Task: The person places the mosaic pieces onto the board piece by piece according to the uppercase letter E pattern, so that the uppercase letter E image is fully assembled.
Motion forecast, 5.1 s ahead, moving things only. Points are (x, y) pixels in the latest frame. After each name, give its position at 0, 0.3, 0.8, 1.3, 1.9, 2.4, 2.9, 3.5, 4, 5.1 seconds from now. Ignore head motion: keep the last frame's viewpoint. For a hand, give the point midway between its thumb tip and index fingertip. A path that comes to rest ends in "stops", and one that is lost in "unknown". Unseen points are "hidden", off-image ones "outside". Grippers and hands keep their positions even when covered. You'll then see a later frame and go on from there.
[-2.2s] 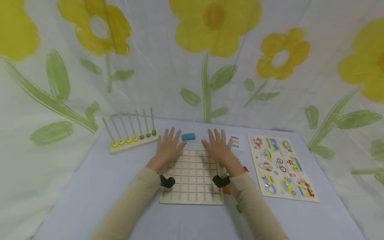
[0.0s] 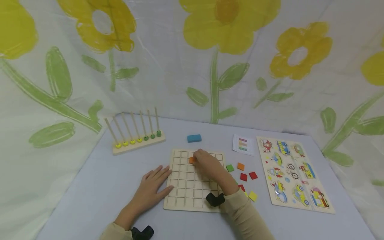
orange square tile: (241, 166) (241, 166) (241, 166) (241, 166) (241, 166) (217, 160) (198, 161) stops
red square tile: (253, 175) (253, 175) (253, 175) (253, 175) (253, 175) (253, 175) (253, 175) (253, 175) hidden (250, 168)
right hand: (191, 162) (190, 162) (191, 162) (234, 164) (239, 167) (215, 161) (197, 162) (196, 162) (235, 166) (245, 168)

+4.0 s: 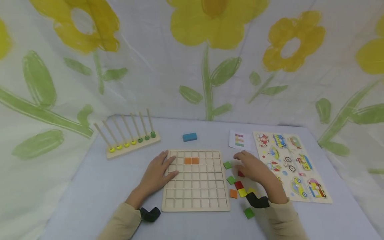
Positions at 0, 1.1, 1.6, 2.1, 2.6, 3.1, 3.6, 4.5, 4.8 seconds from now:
red square tile: hidden (247, 165) (214, 159) (202, 161) stops
right hand: (232, 163) (243, 165) (211, 162) (200, 163) (199, 164) (218, 164) (229, 166) (228, 165) (218, 167)

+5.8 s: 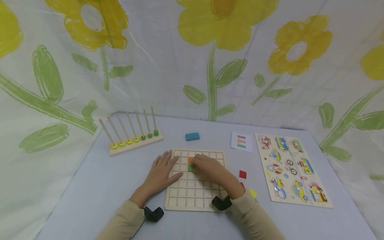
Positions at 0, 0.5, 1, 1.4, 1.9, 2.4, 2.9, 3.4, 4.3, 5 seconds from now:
red square tile: (243, 174) (243, 174) (243, 174) (243, 174) (242, 172) (224, 167) (193, 175) stops
right hand: (190, 169) (190, 169) (201, 163) (237, 172) (240, 174) (222, 170) (193, 177) (189, 178) (210, 171) (230, 182)

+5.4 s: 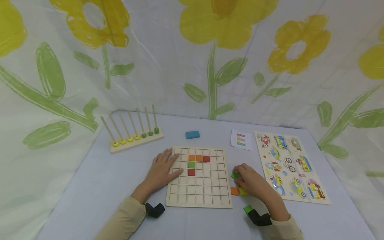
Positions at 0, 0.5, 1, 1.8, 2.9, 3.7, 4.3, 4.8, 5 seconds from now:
green square tile: (235, 175) (230, 170) (206, 172) (200, 172) stops
orange square tile: (235, 191) (235, 191) hidden hidden (235, 189) (236, 180) (214, 173) (207, 172) (207, 172)
right hand: (231, 177) (228, 173) (204, 175) (197, 175) (234, 190) (235, 182) (214, 175) (207, 174) (206, 174)

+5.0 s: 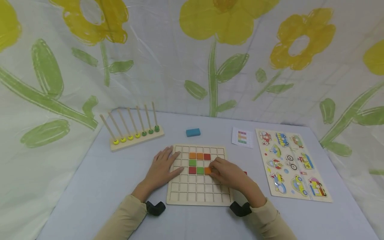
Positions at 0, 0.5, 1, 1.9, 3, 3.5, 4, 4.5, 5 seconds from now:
yellow square tile: (253, 187) (253, 187) (253, 187) (254, 185) (194, 177) stops
right hand: (207, 173) (206, 173) (243, 172) (250, 187) (192, 180) (189, 181) (196, 180) (243, 204) (245, 205)

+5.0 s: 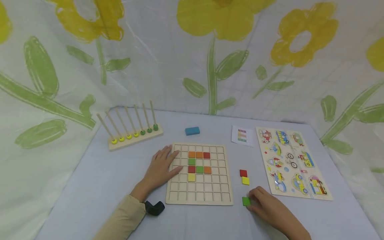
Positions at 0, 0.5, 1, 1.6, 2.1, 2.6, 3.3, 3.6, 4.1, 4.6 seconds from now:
green square tile: (247, 201) (242, 196) (206, 189) (191, 186) stops
yellow square tile: (245, 181) (245, 181) (245, 181) (245, 181) (245, 181) (245, 181) (244, 180) (244, 181) (219, 182) (201, 187)
right hand: (245, 205) (238, 200) (202, 193) (188, 191) (187, 190) (217, 179) (242, 184) (241, 184) (217, 184) (200, 189)

